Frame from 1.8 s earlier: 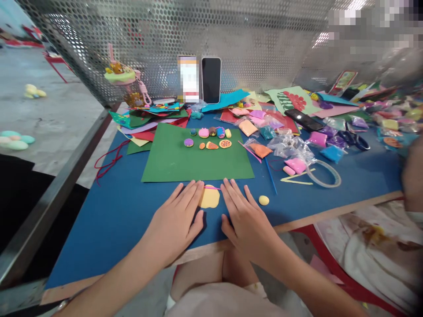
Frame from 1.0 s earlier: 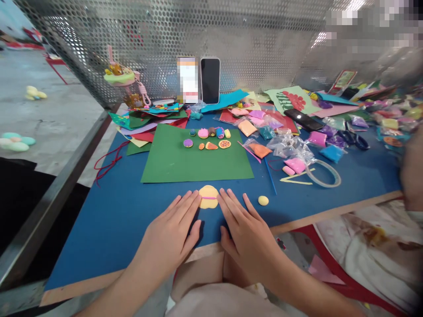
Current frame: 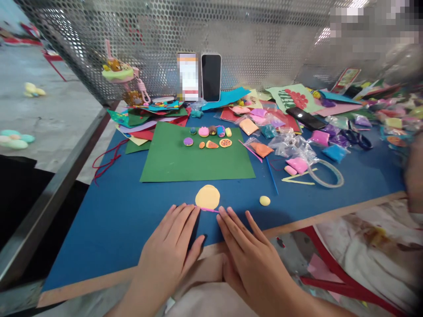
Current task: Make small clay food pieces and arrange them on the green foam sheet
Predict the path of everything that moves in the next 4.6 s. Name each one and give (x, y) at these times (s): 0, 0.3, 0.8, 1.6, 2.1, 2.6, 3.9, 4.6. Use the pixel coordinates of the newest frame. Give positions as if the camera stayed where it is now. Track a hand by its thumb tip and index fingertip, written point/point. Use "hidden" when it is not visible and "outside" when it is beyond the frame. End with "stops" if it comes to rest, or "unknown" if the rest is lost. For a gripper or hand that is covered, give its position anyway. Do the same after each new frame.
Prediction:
thin pink rolling stick: (209, 210) (210, 204) (211, 192) (211, 187) (210, 183) (210, 191) (206, 207) (211, 205)
left hand: (200, 235)/(200, 210) (206, 233)/(203, 202) (214, 216)/(203, 185) (217, 216)/(206, 180) (215, 210)/(203, 177) (214, 225)/(205, 191) (201, 241)/(194, 212) (215, 239)/(208, 207)
right hand: (230, 252)/(216, 220) (227, 241)/(217, 209) (224, 215)/(219, 188) (222, 200)/(219, 175) (222, 196)/(217, 173) (225, 211)/(217, 185) (225, 235)/(216, 206) (233, 220)/(221, 201)

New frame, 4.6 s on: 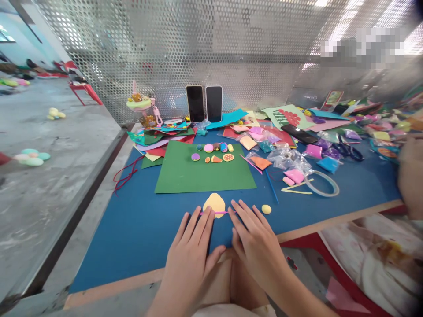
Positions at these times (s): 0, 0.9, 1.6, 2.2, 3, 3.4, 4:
thin pink rolling stick: (218, 213) (219, 200) (215, 202) (210, 194) (210, 201) (210, 204) (210, 209)
left hand: (223, 245)/(215, 214) (218, 222)/(218, 198) (199, 211)/(204, 199) (194, 207)/(202, 193) (197, 218)/(206, 202) (200, 223)/(204, 206) (198, 229)/(205, 213)
right hand: (239, 226)/(227, 209) (228, 211)/(223, 188) (229, 205)/(220, 196) (223, 199)/(217, 198) (226, 205)/(215, 202) (228, 209)/(215, 202) (228, 216)/(215, 210)

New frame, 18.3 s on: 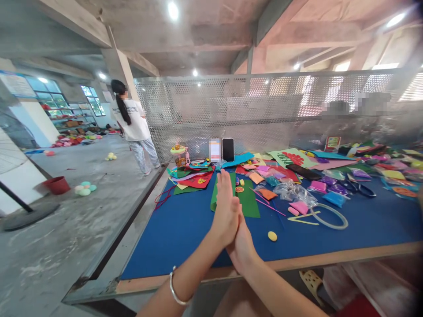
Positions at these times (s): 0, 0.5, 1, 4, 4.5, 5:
larger yellow clay piece: hidden (251, 228) (247, 243) hidden hidden (252, 230)

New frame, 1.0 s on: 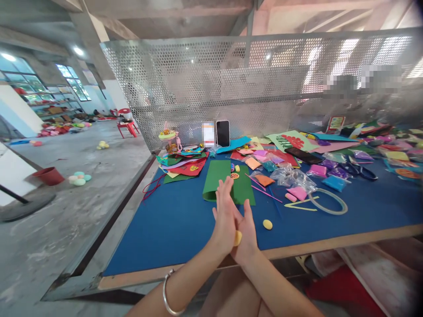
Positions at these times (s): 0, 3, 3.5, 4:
larger yellow clay piece: (237, 238) hidden hidden (244, 223)
left hand: (219, 198)/(226, 177) (252, 211)/(248, 182) (269, 216)/(259, 185) (237, 196)/(237, 170)
right hand: (246, 201)/(234, 198) (261, 211)/(247, 195) unknown

